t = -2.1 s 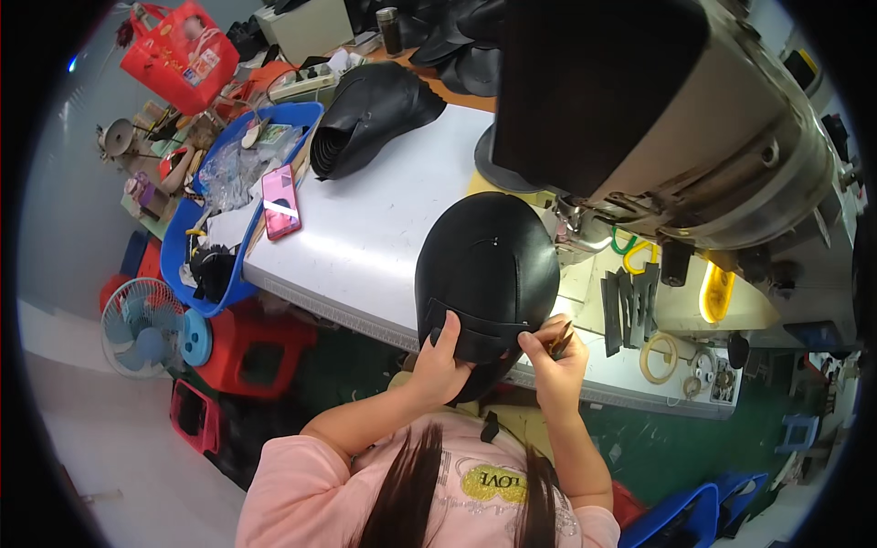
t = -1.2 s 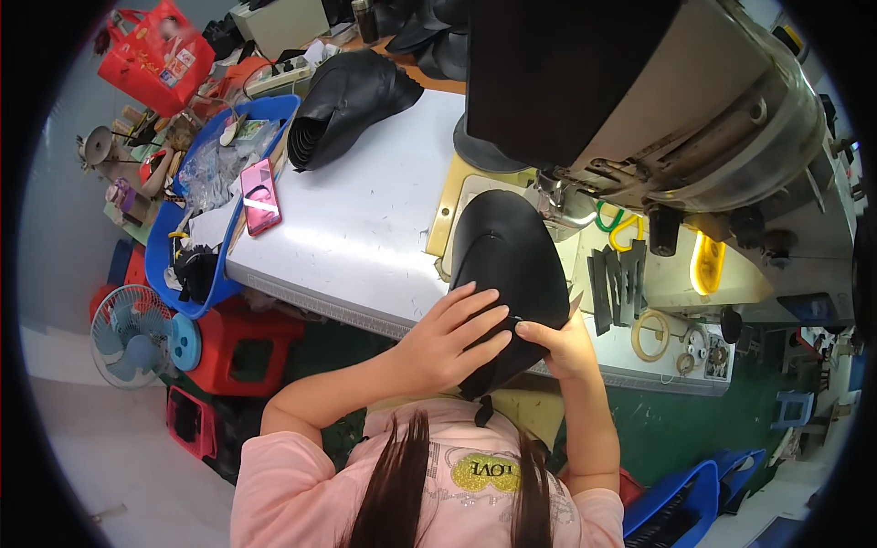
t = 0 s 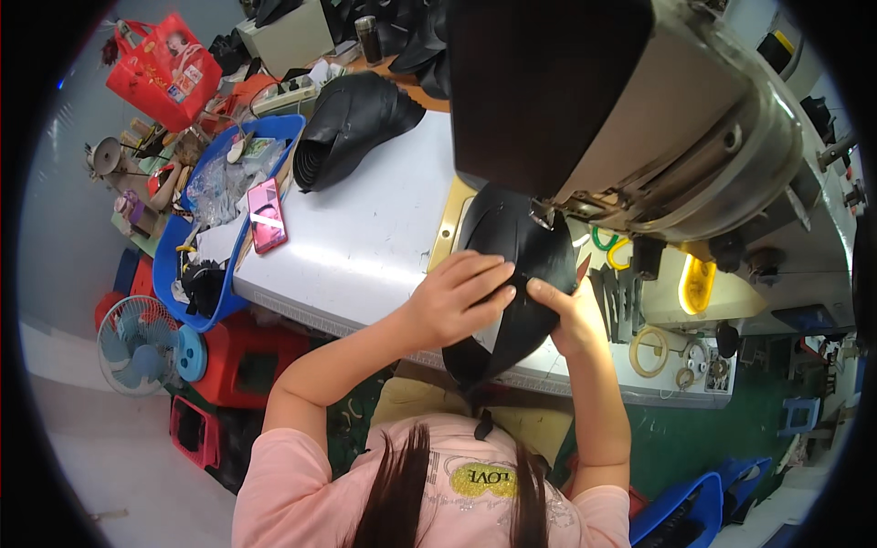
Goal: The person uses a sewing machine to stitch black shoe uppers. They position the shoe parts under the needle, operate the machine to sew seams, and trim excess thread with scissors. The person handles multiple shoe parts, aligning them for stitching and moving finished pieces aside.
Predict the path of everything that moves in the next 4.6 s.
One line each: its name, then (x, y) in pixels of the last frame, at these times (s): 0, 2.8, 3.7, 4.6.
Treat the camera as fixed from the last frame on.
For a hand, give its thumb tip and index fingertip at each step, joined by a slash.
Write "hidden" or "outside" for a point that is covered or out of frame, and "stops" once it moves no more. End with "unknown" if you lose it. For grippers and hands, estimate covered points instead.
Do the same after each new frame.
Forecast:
black leather shoe upper with strap: (521, 274) (555, 270) stops
left hand: (494, 300)/(507, 291) (519, 227)/(528, 223) (527, 242)/(535, 234) (519, 236)/(530, 230)

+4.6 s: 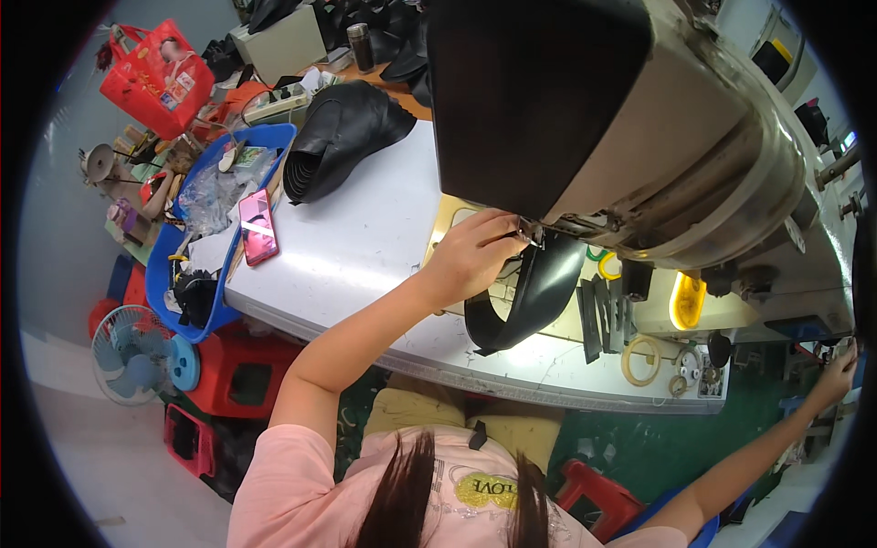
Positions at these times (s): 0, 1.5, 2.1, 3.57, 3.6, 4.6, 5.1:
black leather shoe upper with strap: (540, 285) (486, 347) (469, 352) (510, 164) (507, 163) hidden hidden
black leather shoe upper: (345, 129) (345, 129) (345, 129) (345, 129) (345, 129) (344, 209) (440, 297)
small thread scissors: hidden (545, 321) (549, 326) (555, 340) (555, 339) (604, 313) (601, 310)
left hand: (510, 249)/(521, 243) (466, 386)/(483, 361) (426, 345)/(449, 328) (448, 153)/(459, 152) (443, 147)/(452, 142) (293, 235)/(307, 219) (393, 309)/(413, 304)
right hand: (849, 348)/(852, 341) (519, 338)/(513, 316) (534, 340)/(516, 320) (534, 334)/(534, 344) (534, 334)/(534, 344) (591, 317)/(601, 315) (589, 316)/(603, 313)

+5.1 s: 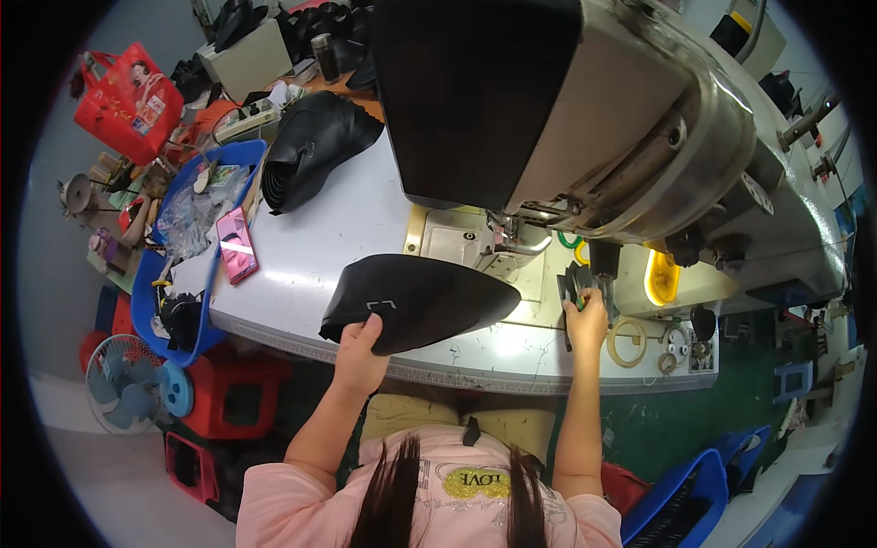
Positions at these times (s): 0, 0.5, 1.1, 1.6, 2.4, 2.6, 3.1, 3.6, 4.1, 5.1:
black leather shoe upper: (418, 299) (455, 306) (467, 306) (463, 306) (474, 309) (477, 308) (488, 303) (482, 305) (478, 301) (482, 285)
black leather strap: (567, 301) (519, 375) (478, 377) (457, 367) (428, 349) (425, 339) (433, 340) (449, 256) (448, 247) (444, 228)
small thread scissors: (581, 296) (541, 363) (502, 362) (540, 302) (537, 279) (553, 288) (568, 297) (574, 293) (573, 285) hidden
left hand: (372, 315)/(393, 308) (447, 329)/(461, 324) (466, 331)/(475, 334) (477, 345)/(481, 341) (468, 317)/(469, 309) (461, 306)/(463, 300) (470, 297)/(468, 297) (503, 246)/(507, 220) (501, 241)/(514, 219) (501, 198)/(511, 174)
right hand: (569, 303)/(584, 299) (529, 346)/(532, 361) (479, 356)/(486, 375) (512, 333)/(516, 308) (491, 309)/(508, 281) (512, 308)/(527, 303) (529, 301)/(538, 307) (536, 286)/(546, 285) (535, 281)/(546, 293) (847, 290)/(849, 285)

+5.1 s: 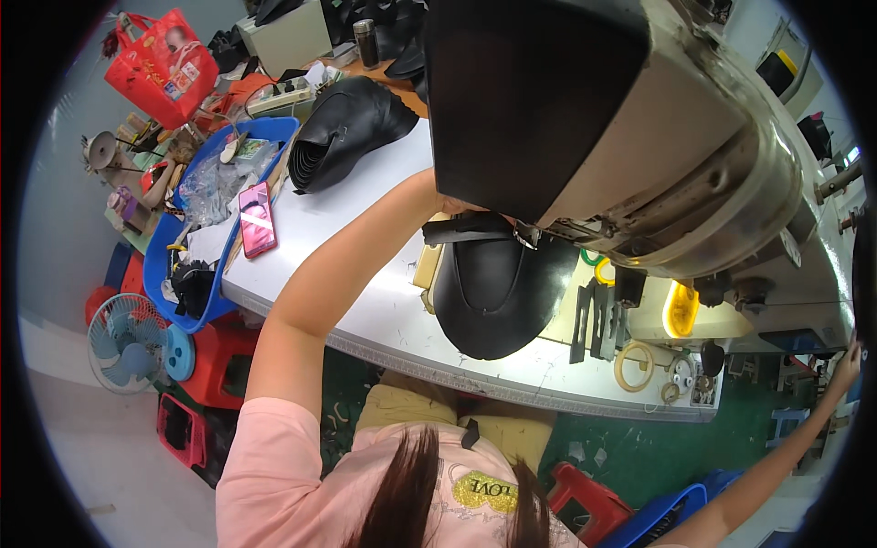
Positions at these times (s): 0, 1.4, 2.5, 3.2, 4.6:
black leather shoe upper: (500, 290) (498, 300) (502, 299) (496, 330) (449, 319)
black leather strap: (470, 229) (470, 242) (477, 246) (442, 363) hidden
small thread scissors: hidden (706, 395) (786, 395) hidden (485, 359)
left hand: (531, 206)/(544, 183) (530, 237)/(546, 214) (524, 249)/(544, 230) (481, 348)/(500, 324) (450, 344)/(440, 341)

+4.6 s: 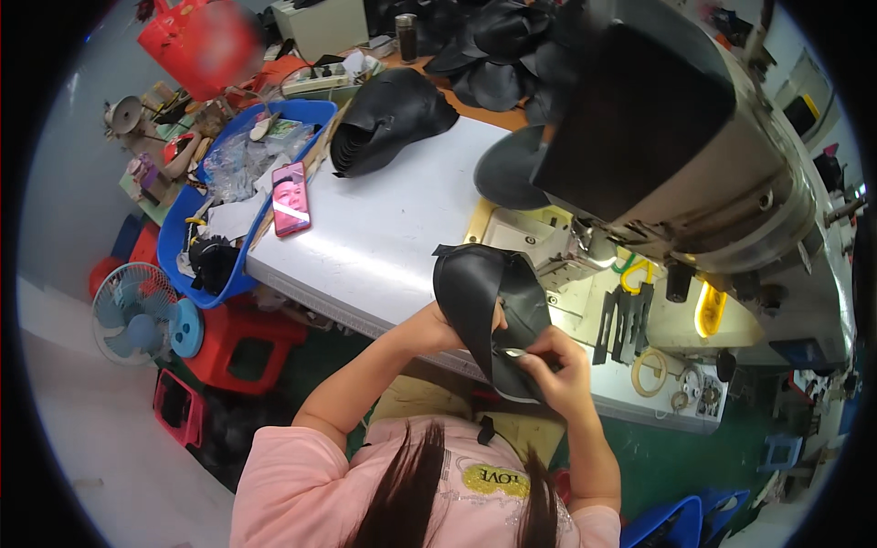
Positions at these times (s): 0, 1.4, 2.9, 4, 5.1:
black leather shoe upper: (491, 312) (487, 282) (533, 308) (536, 308) (569, 294)
black leather strap: hidden (475, 325) (518, 346) (525, 341) (562, 250)
small thread scissors: (521, 353) (547, 350) (599, 333) (591, 331) (620, 300)
left hand: (492, 336)/(483, 333) (454, 305)/(475, 299) (495, 403)/(506, 395) (506, 367)/(524, 353) (545, 261)/(568, 254)
right hand: (524, 359)/(533, 356) (520, 347)/(522, 351) (551, 356)/(558, 316) (543, 350)/(548, 316) (591, 295)/(598, 304)

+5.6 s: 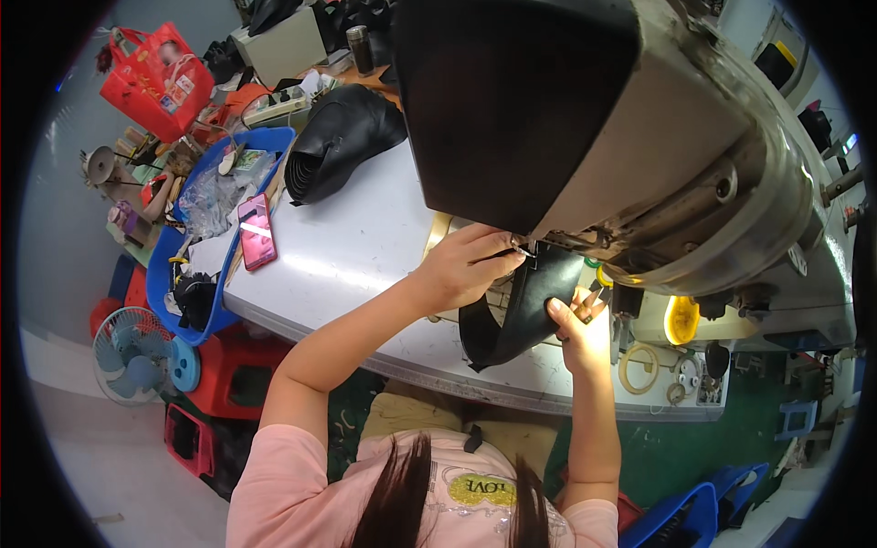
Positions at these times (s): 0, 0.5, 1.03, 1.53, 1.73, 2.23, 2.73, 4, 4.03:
small thread scissors: (589, 301) hidden hidden hidden hidden (712, 388) (830, 366) hidden hidden
left hand: (502, 265)/(517, 259) (499, 244)/(505, 243) (502, 247)/(512, 246) (502, 246)/(514, 243) (504, 245)/(514, 242) (505, 246)/(516, 245) (514, 264)/(522, 256) (495, 259)/(515, 251) (487, 267)/(504, 258)
right hand: (553, 298)/(571, 311) (691, 339)/(691, 337) (850, 334)/(851, 335) (847, 334)/(848, 335) (837, 345)/(842, 346) (712, 384)/(712, 357) (832, 355)/(834, 347) (730, 375)/(725, 364) (706, 368)/(702, 352)

